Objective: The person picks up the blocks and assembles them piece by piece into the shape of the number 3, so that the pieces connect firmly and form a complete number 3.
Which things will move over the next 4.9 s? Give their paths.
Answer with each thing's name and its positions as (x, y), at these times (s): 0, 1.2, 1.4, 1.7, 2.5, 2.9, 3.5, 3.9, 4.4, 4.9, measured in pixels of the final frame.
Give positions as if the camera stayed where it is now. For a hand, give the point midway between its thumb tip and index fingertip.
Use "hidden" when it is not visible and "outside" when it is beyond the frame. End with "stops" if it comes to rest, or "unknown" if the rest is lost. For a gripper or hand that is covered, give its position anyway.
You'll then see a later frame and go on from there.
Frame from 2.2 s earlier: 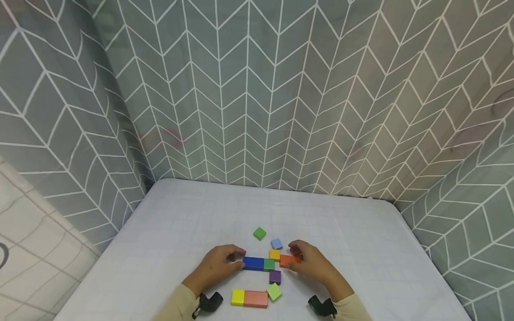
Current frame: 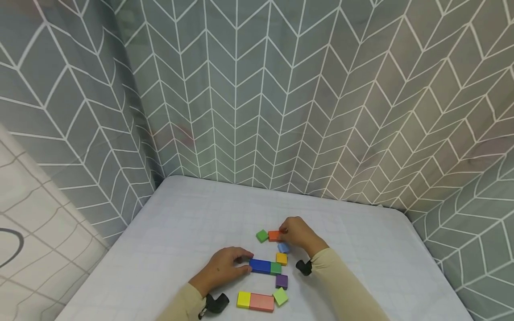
green square block: (262, 235) (262, 235) (262, 235) (262, 235) (262, 235) (252, 236) stops
right hand: (277, 237) (270, 240) (271, 240) (270, 241) (263, 235) (251, 240) stops

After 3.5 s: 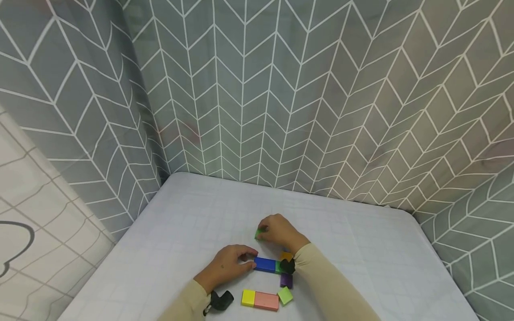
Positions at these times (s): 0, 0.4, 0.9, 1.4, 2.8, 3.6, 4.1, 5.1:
right hand: (256, 237) (255, 234) (255, 235) (256, 236) (259, 237) (258, 237) (261, 241) (266, 297)

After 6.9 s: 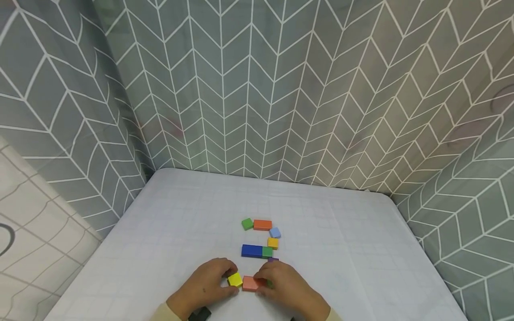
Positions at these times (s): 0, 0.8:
right hand: (252, 292) (255, 281)

